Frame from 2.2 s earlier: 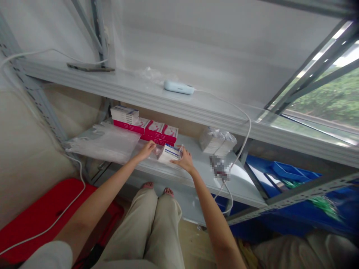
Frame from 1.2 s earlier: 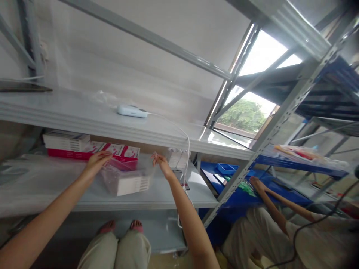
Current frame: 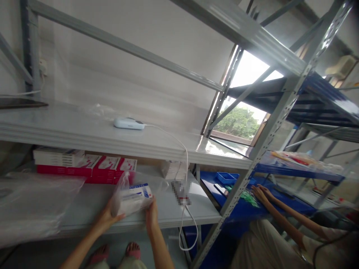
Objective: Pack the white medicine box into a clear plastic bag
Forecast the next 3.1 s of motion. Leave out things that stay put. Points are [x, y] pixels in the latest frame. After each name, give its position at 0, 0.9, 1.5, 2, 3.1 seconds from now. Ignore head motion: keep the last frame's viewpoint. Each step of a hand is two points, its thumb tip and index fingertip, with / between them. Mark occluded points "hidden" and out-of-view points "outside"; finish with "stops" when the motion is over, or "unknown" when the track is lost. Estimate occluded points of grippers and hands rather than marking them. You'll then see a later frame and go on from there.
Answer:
stack of white medicine boxes: [135, 200] [129, 202] [129, 201] [128, 207] [129, 205]
clear plastic bag: [132, 194] [128, 198] [129, 197] [129, 203] [129, 202]
left hand: [123, 212]/[119, 196] [116, 210]/[108, 192] [129, 174]/[128, 176] [144, 178]/[143, 180] [131, 188]/[132, 188]
right hand: [153, 196]/[146, 194] [156, 196]/[158, 190] [150, 171]/[145, 179] [132, 186]/[133, 187] [135, 185]/[132, 189]

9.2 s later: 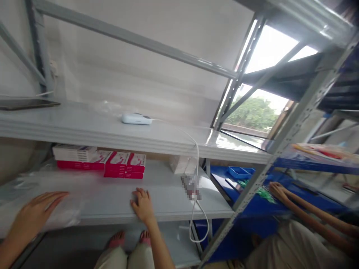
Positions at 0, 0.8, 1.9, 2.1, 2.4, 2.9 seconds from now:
clear plastic bag: [88, 202] [143, 203] [142, 197] [139, 195] [138, 206] [136, 207]
right hand: [132, 202]/[133, 192] [164, 190]/[161, 187] [162, 190]/[158, 191] [165, 194]/[162, 190] [158, 202]/[149, 195] [156, 203]/[147, 197]

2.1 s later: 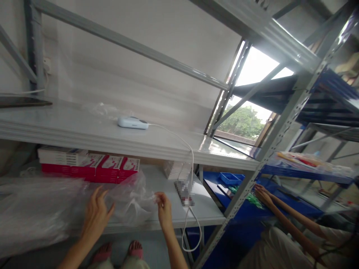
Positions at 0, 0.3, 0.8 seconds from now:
clear plastic bag: [132, 200] [130, 212] [128, 213]
left hand: [114, 199]/[111, 191] [126, 202]/[132, 200] [124, 211]/[131, 205]
right hand: [159, 199]/[155, 195] [150, 208]/[142, 200] [148, 209]/[140, 203]

